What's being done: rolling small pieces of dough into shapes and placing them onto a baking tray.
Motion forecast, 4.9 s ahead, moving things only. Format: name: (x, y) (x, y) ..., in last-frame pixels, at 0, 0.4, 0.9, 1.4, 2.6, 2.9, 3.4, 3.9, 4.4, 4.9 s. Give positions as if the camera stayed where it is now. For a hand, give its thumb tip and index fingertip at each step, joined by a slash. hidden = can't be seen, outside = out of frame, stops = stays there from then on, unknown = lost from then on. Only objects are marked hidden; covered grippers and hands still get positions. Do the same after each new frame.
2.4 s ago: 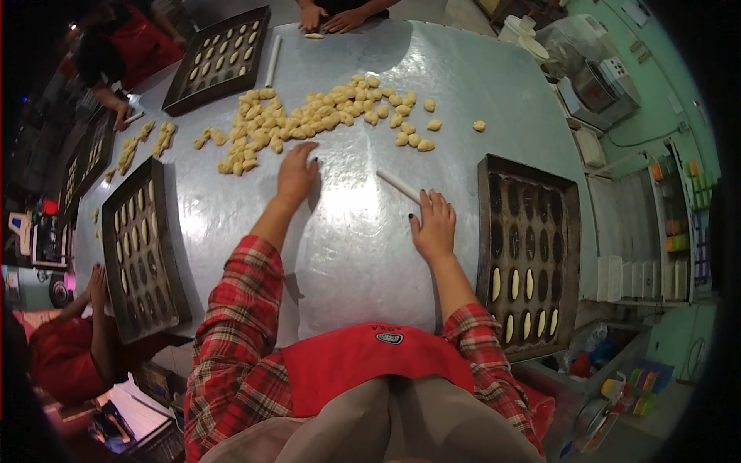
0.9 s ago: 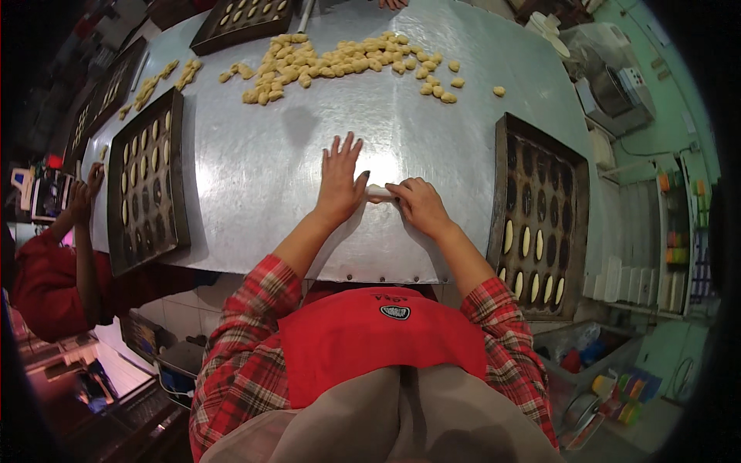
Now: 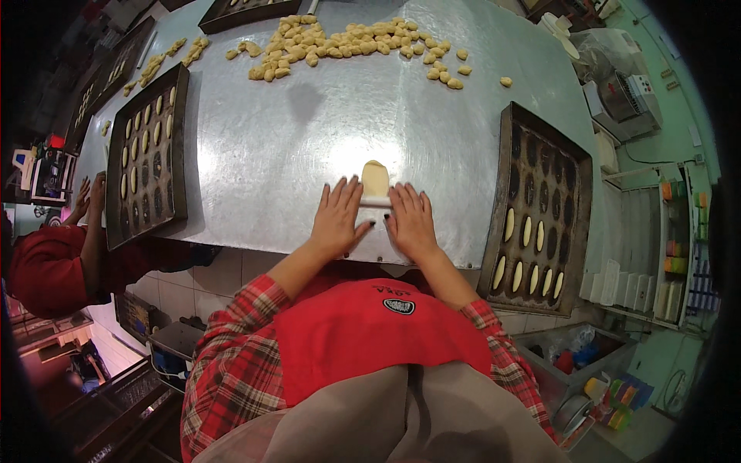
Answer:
white rolling pin: (375, 203) (411, 156) (463, 106) stops
pale yellow dough piece: (375, 182) (376, 180) (377, 186) (379, 204) (367, 193) (364, 191) (358, 203) (555, 213) (550, 242) (554, 243)
left hand: (369, 223)/(359, 186) (360, 202)/(347, 166) (361, 194)/(369, 174) (299, 203)/(289, 178) (298, 201)/(294, 183) (294, 202)/(292, 184) (294, 202)/(293, 185) (283, 206)/(283, 190) (287, 204)/(288, 184) (348, 135)/(354, 116)
right hand: (390, 217)/(393, 190) (424, 181)/(422, 161) (388, 192)/(386, 173) (363, 175)/(361, 152) (335, 199)/(338, 165) (364, 176)/(365, 177) (346, 207)/(349, 199) (558, 209)/(555, 201) (555, 234)/(557, 232) (506, 160)/(505, 148)

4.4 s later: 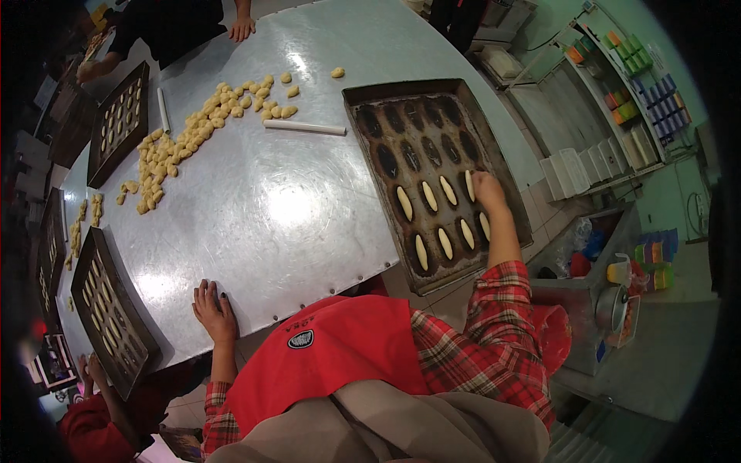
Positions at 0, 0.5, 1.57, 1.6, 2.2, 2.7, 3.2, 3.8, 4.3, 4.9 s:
white rolling pin: (306, 127) (306, 127) (264, 144) (256, 150) (224, 219) (196, 268) (168, 236) stops
left hand: (221, 299)/(212, 283) (229, 217)/(223, 199) (260, 243)/(238, 214) (257, 243)/(228, 214) (238, 197)/(226, 178) (274, 278)/(252, 252) (260, 222)/(248, 198) (265, 261)/(259, 237) (222, 292)/(203, 279) (221, 287)/(209, 274)
right hand: (472, 174)/(475, 171) (364, 149)/(358, 138) (303, 158)/(289, 146) (300, 162)/(285, 151) (264, 194)/(255, 178) (296, 268)/(275, 252) (268, 216)/(257, 200) (285, 255)/(271, 237) (250, 294)/(235, 263) (261, 292)/(243, 263)

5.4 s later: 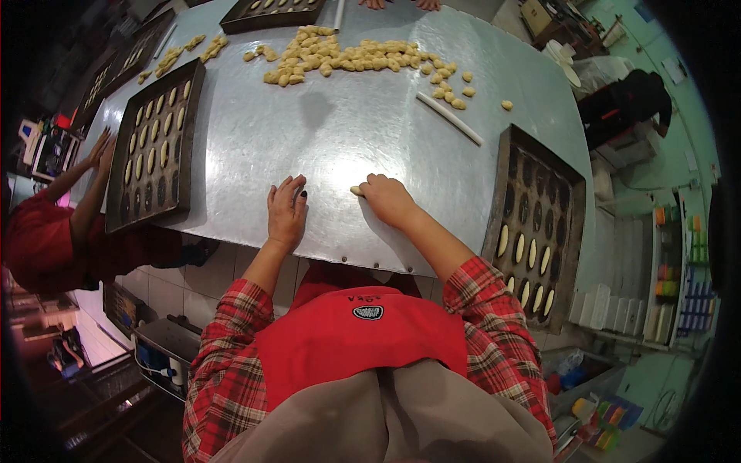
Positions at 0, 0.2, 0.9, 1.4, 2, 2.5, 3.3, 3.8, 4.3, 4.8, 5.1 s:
white rolling pin: (449, 118) (449, 118) (449, 118) (449, 118) (441, 110) (444, 112) (379, 153) (376, 177) (415, 152) (389, 159) (389, 159)
pale yellow dough piece: (368, 192) (408, 189) (550, 264) (553, 265) stops
pale yellow dough piece: hidden hidden hidden hidden hidden (389, 70) (373, 169) (373, 173) (374, 174) (373, 179) (363, 200)
left hand: (302, 196)/(302, 180) (298, 199)/(300, 183) (296, 201)/(298, 181) (302, 198)/(305, 177) (394, 75)/(389, 62) (386, 70)/(389, 65) (365, 139)/(362, 113) (361, 204)/(359, 169) (358, 180)/(359, 148) (359, 179)/(369, 156) (339, 222)/(348, 192)
right hand: (361, 196)/(367, 193) (413, 188)/(409, 187) (549, 263)/(555, 261) (556, 229)/(559, 226) (439, 147)/(446, 127) (441, 147)/(447, 127) (395, 165)/(387, 155) (381, 203)/(385, 177) (427, 177)/(425, 157) (386, 182)/(386, 162) (373, 219)/(369, 196)

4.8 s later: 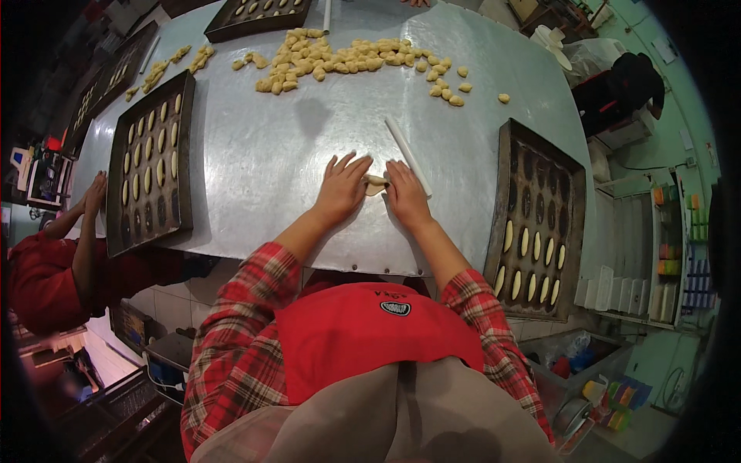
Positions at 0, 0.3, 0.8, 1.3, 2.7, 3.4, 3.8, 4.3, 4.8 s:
white rolling pin: (408, 156) (408, 156) (408, 156) (408, 156) (408, 156) (408, 156) (408, 156) (384, 148) (386, 157)
pale yellow dough piece: (375, 184) (367, 206) (370, 227) (367, 219) (481, 184) (511, 192) stops
left hand: (362, 185)/(370, 161) (345, 229)/(352, 199) (306, 208)/(296, 185) (305, 203)/(296, 184) (296, 206)/(297, 190) (304, 208)/(302, 190) (311, 191)/(309, 170) (269, 96)/(271, 81) (326, 177)/(332, 152)
right hand: (388, 186)/(387, 165) (378, 224)/(373, 202) (341, 254)/(336, 219) (327, 245)/(322, 209) (485, 176)/(477, 169) (527, 182)/(523, 183) (429, 156)/(429, 143) (397, 185)/(397, 160) (407, 185)/(407, 163)

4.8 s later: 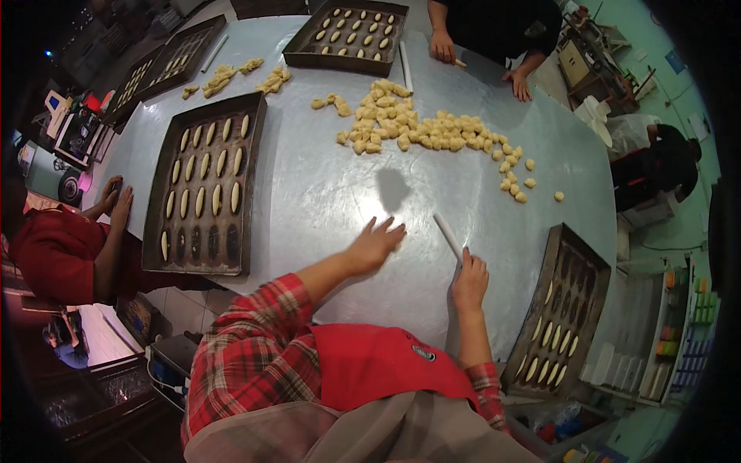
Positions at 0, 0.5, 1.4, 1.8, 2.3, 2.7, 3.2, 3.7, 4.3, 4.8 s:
white rolling pin: (455, 247) (394, 249) (381, 287) (441, 246) stops
pale yellow dough piece: (395, 244) (391, 247) (386, 258) (387, 258) (385, 266) (378, 288) (373, 283) (368, 279) stops
left hand: (391, 248)/(402, 225) (389, 218)/(392, 187) (367, 293)/(373, 260) (376, 262)/(376, 228) (364, 268)/(378, 248) (346, 308)/(358, 280) (329, 276)/(315, 243) (324, 280)/(313, 243) (328, 278)/(322, 245) (324, 272)/(311, 241)
right hand: (461, 268)/(466, 248) (418, 261)/(406, 247) (394, 307)/(398, 284) (450, 269)/(453, 247) (399, 276)/(400, 259) (385, 313)/(384, 290) (334, 279)/(343, 247) (352, 222)/(365, 196) (360, 221)/(372, 196) (356, 234)/(359, 223)

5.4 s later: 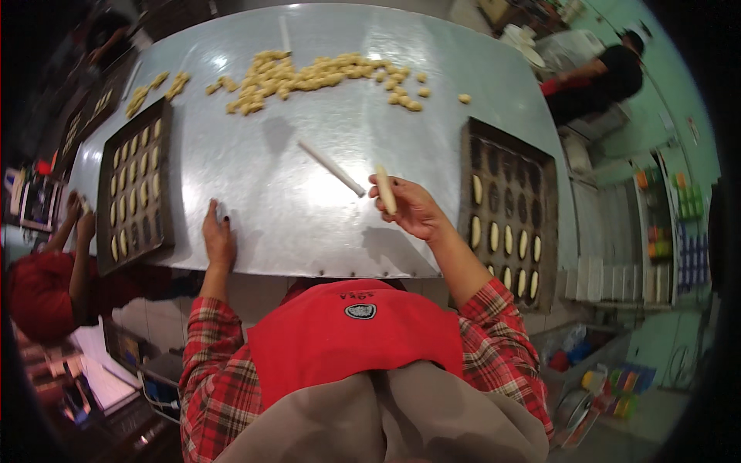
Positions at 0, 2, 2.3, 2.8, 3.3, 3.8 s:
white rolling pin: (332, 168) (362, 150) (370, 151) (313, 153) (317, 159) (314, 167)
pale yellow dough piece: (386, 190) (492, 191) stops
pale yellow dough piece: hidden (281, 100) (297, 100) (309, 159) (316, 167) (314, 169)
left hand: (225, 220)/(215, 200) (281, 109)/(277, 98) (296, 106)/(295, 93) (298, 146)/(293, 119) (311, 132)/(307, 112) (310, 159)/(307, 136)
right hand: (391, 182)/(370, 180) (366, 170)/(363, 148) (378, 170)/(378, 149) (337, 164)/(325, 150) (325, 144)/(324, 128) (320, 175)/(324, 150)

